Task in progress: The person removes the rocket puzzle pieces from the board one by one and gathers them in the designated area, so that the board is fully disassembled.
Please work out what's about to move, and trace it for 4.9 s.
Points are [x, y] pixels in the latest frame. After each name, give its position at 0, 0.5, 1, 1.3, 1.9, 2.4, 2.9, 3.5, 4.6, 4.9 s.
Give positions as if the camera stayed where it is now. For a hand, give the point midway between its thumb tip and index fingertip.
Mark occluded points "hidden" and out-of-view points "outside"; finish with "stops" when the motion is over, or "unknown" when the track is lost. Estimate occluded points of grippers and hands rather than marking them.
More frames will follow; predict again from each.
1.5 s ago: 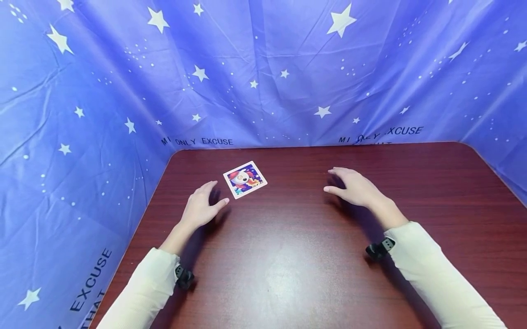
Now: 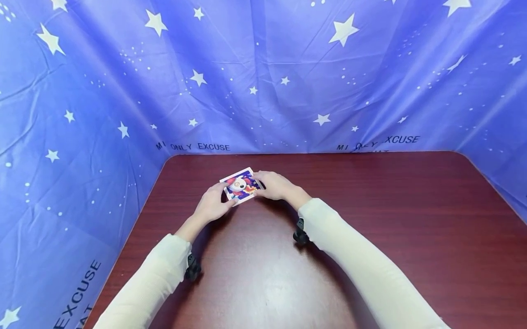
square wooden puzzle board: [242, 186] [240, 186] [240, 185] [241, 186] [248, 189] [257, 194] [270, 203] [280, 214] [292, 229] [293, 231]
dark blue corner puzzle piece: [248, 175] [246, 175] [246, 174] [248, 175] [255, 179] [264, 184] [278, 192] [290, 202] [301, 217] [303, 219]
red, white and blue puzzle piece: [239, 179] [237, 179] [237, 179] [239, 180] [245, 183] [255, 186] [268, 195] [278, 204] [290, 218] [292, 221]
pink and purple corner puzzle piece: [230, 183] [228, 182] [228, 181] [230, 182] [236, 186] [244, 189] [258, 196] [267, 204] [279, 217] [280, 218]
left hand: [235, 192] [237, 190] [239, 190] [240, 191] [246, 194] [255, 199] [267, 209] [276, 219] [286, 235] [287, 237]
right hand: [256, 185] [250, 185] [249, 186] [250, 187] [257, 192] [267, 196] [282, 207] [294, 218] [309, 235] [312, 239]

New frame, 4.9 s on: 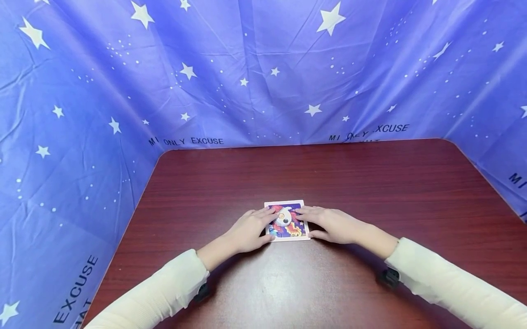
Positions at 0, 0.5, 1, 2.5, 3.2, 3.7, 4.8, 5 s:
right hand: [306, 227] [310, 229] [315, 229] [306, 204] [308, 212] stops

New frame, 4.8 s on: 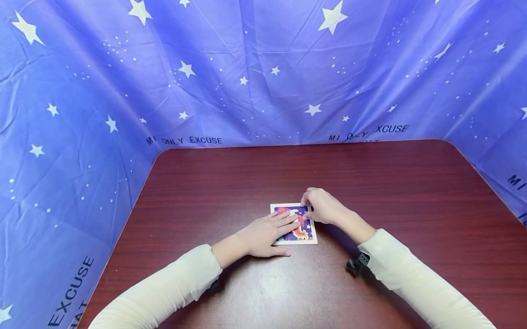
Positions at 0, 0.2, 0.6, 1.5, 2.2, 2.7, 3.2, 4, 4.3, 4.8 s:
dark blue corner puzzle piece: [303, 211] [303, 210] [304, 210] [304, 209] [313, 208] [333, 208] [352, 205] [363, 204] stops
right hand: [308, 213] [307, 214] [307, 211] [307, 209] [317, 205] [338, 204] [358, 200] [369, 200] stops

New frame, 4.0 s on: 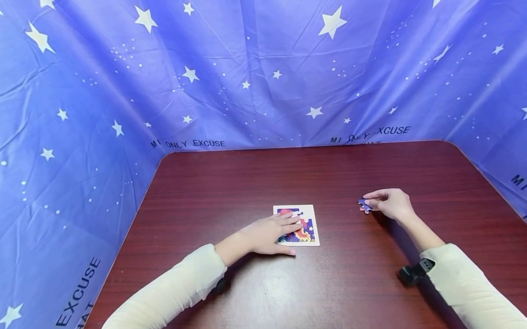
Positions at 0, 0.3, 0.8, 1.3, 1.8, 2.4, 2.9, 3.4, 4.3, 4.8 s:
right hand: [371, 201] [372, 201] [372, 202] [372, 202] [371, 200] [336, 200] [310, 205] [300, 211] stops

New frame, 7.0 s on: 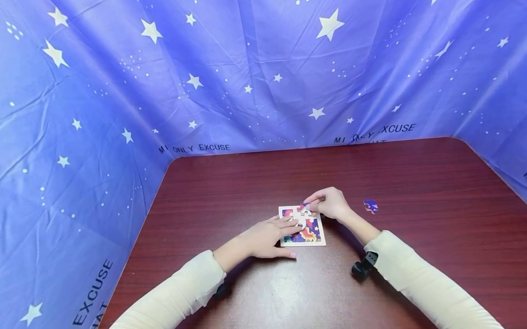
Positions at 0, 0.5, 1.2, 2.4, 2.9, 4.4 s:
red, white and blue puzzle piece: [304, 209] [321, 209] [342, 205] [350, 205] stops
right hand: [311, 206] [326, 205] [348, 202] [356, 202] [357, 202] [308, 209]

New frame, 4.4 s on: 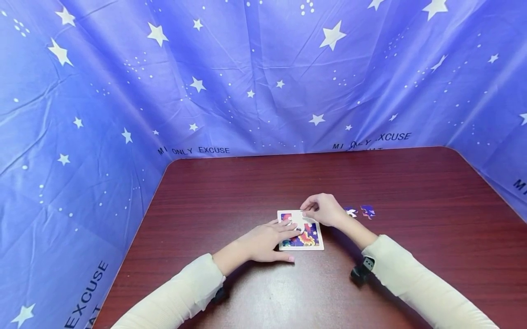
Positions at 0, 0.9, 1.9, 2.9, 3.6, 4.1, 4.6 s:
pink and purple corner puzzle piece: [287, 217] [288, 218] [291, 217] [288, 217] [288, 217] [298, 216] [313, 213]
right hand: [307, 213] [300, 219] [297, 218] [295, 216] [292, 215] [303, 214] [318, 209]

